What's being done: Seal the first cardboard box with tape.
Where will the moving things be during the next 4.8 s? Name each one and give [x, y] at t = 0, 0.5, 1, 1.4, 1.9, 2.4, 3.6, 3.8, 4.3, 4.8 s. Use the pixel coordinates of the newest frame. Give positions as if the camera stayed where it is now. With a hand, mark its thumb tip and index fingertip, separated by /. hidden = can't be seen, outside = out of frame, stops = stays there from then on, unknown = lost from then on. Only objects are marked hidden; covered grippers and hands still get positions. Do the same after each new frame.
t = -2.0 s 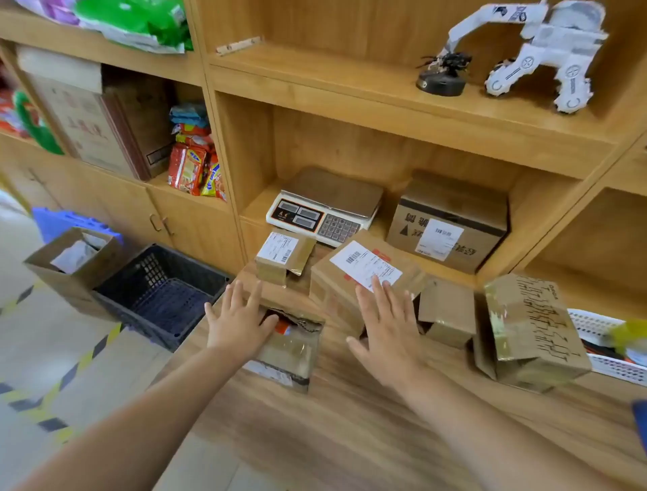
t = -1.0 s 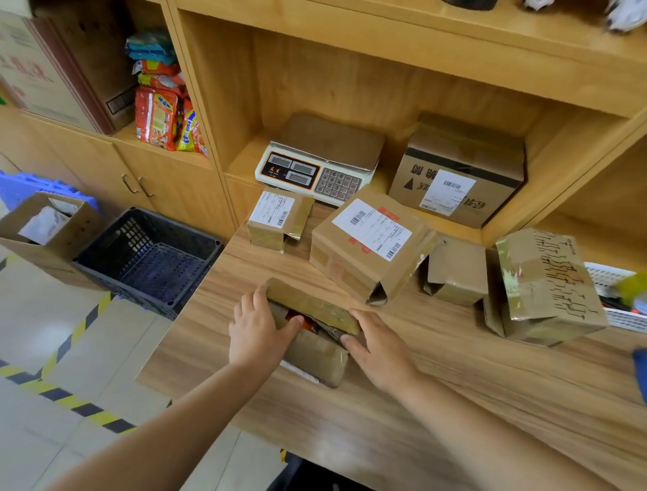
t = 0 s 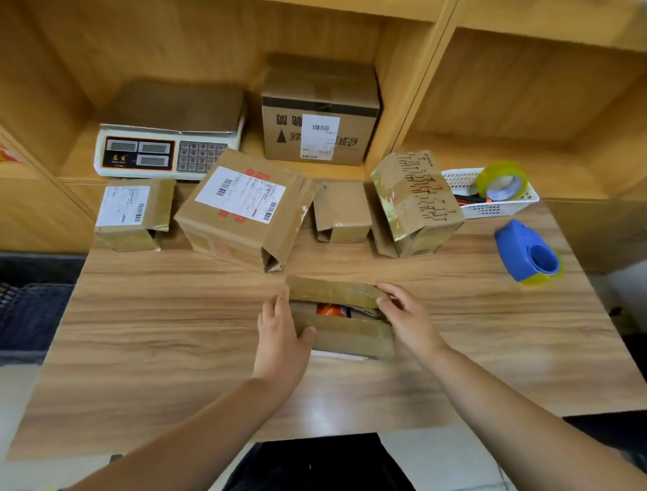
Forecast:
small taped cardboard box with an orange packet inside: [339, 319] [347, 318] [348, 317] [343, 318] [346, 316] [345, 309] [352, 289] [349, 290] [351, 288] [357, 292]
left hand: [309, 322]/[283, 279] [319, 305]/[287, 282] [302, 298]/[297, 296] [278, 302]/[290, 313] [296, 325]/[299, 319] [320, 309]/[267, 295] [349, 339]/[335, 311] [330, 328]/[338, 333] [361, 336]/[317, 288] [314, 304]/[315, 279]
right hand: [377, 298]/[373, 283] [380, 312]/[382, 290] [379, 294]/[383, 281] [363, 309]/[361, 275] [363, 283]/[360, 281] [376, 263]/[388, 284] [368, 290]/[371, 262] [357, 295]/[354, 276] [356, 245]/[348, 228] [380, 249]/[393, 234]

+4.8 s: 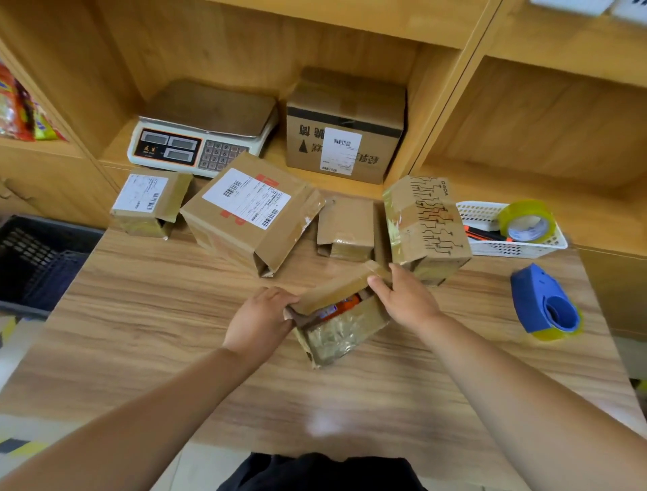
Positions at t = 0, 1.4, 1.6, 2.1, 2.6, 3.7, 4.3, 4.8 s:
small taped cardboard box with an orange packet inside: [339, 314] [372, 334] [357, 334] [356, 335] [356, 334] [361, 338] stops
blue tape dispenser: [545, 303] [545, 303] [545, 303] [547, 298] [534, 314] [463, 320] [465, 331] [486, 331]
left hand: [291, 318]/[298, 293] [389, 321]/[379, 300] [410, 331]/[388, 304] [411, 332]/[398, 303] [410, 335]/[390, 312] [446, 299]/[462, 273] [447, 291]/[455, 298] [436, 272]/[447, 281]
right hand: [370, 274]/[389, 260] [400, 331]/[402, 302] [472, 319]/[473, 302] [537, 314]/[554, 308] [523, 322]/[535, 327] [489, 354]/[493, 336] [517, 367]/[500, 344] [520, 351]/[535, 344]

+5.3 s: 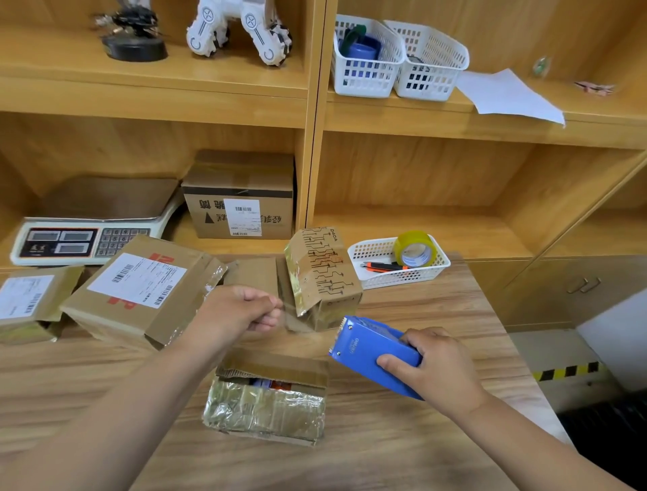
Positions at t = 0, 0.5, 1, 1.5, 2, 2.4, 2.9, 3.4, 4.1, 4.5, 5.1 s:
blue tape dispenser: [376, 355] [362, 341] [394, 356] [399, 358] [406, 365] stops
left hand: [274, 300]/[281, 306] [324, 378]/[319, 365] [311, 311]/[321, 342] [259, 299]/[290, 329] [238, 290]/[272, 323] [200, 298]/[224, 329] [207, 351]/[206, 353] [198, 349]/[200, 360] [199, 354]/[200, 363] [201, 354]/[203, 365] [197, 349]/[202, 362]
right hand: [385, 364]/[399, 359] [354, 329]/[386, 344] [388, 352]/[408, 354] [390, 363]/[412, 351] [310, 334]/[299, 306] [262, 337]/[263, 332] [246, 341]/[244, 346] [233, 346]/[238, 352] [232, 347]/[239, 352] [231, 346]/[243, 334] [232, 345]/[243, 338]

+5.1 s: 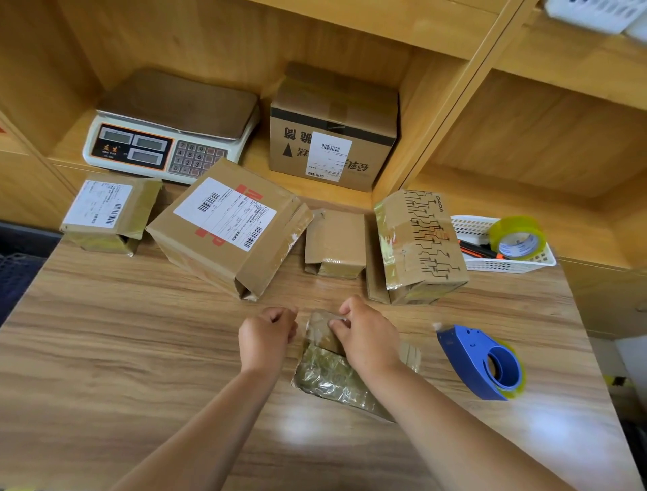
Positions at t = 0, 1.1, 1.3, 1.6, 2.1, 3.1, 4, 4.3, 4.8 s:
small taped cardboard box with an orange packet inside: [349, 366] [348, 368] [348, 367] [346, 368] [349, 367] [351, 368] [347, 367] [337, 350] [344, 298]
left hand: [292, 308]/[297, 323] [296, 308]/[300, 324] [302, 311]/[305, 328] [304, 315]/[305, 328] [296, 315]/[311, 317] [318, 330]/[317, 305] [330, 360]/[314, 374] [337, 355]/[329, 358] [342, 327]/[332, 295]
right hand: [331, 313]/[341, 307] [334, 305]/[341, 309] [331, 305]/[339, 308] [328, 316]/[343, 312] [331, 310]/[338, 317] [334, 298]/[350, 331] [383, 346]/[378, 355] [367, 346]/[369, 335] [395, 330]/[391, 307]

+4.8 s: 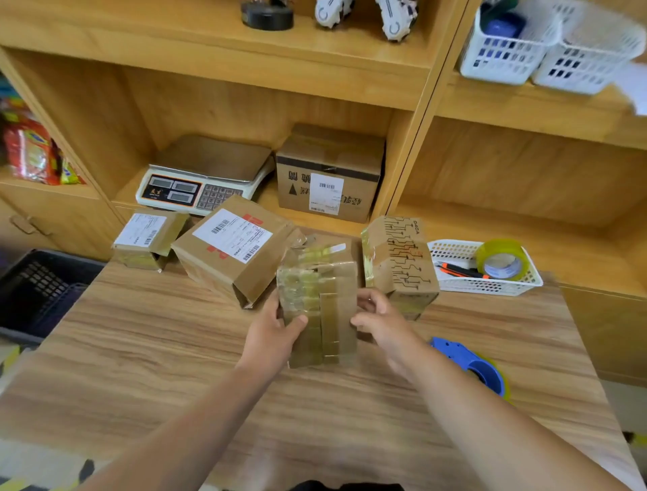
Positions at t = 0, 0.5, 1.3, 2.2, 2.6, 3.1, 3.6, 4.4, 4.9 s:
small taped cardboard box with an orange packet inside: [319, 302] [326, 276] [338, 271] [343, 270] [337, 275] [331, 270] [326, 262] [336, 287] [327, 312]
left hand: [303, 314]/[297, 288] [299, 301]/[296, 269] [279, 268]/[305, 258] [318, 278]/[317, 260] [318, 276]/[320, 256] [305, 263]/[312, 263] [305, 254]/[309, 251] [302, 321]/[294, 247] [293, 336]/[317, 296]
right hand: [351, 320]/[346, 299] [373, 254]/[358, 268] [407, 244]/[379, 256] [374, 321]/[371, 266] [369, 313]/[365, 262] [351, 286]/[361, 258] [360, 312]/[359, 243] [395, 248]/[373, 280] [362, 305]/[366, 312]

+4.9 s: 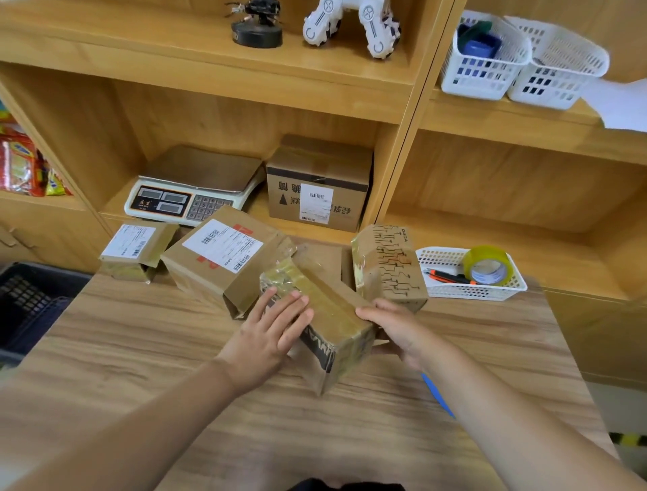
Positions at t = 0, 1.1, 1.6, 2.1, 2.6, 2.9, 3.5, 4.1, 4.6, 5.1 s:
small taped cardboard box with an orange packet inside: [318, 319] [311, 347] [307, 344] [297, 359] [303, 367] [309, 365] [320, 361] [313, 366] stops
blue tape dispenser: [437, 395] [437, 395] [437, 395] [437, 395] [437, 395] [437, 395] [456, 372] [436, 358] [422, 348] [371, 340]
left hand: [284, 344]/[308, 304] [308, 376]/[308, 344] [288, 340]/[281, 314] [301, 353]/[302, 305] [311, 357]/[315, 315] [310, 343]/[307, 310] [314, 345]/[302, 325] [378, 341]/[373, 296] [380, 341]/[391, 317] [330, 319]/[332, 324]
right hand: [353, 311]/[357, 318] [317, 392]/[349, 317] [303, 367]/[345, 331] [292, 392]/[301, 381] [325, 383]/[354, 369] [332, 381]/[354, 360] [443, 385]/[459, 381] [438, 389]/[447, 381] [425, 380]/[434, 358] [390, 371]/[390, 345]

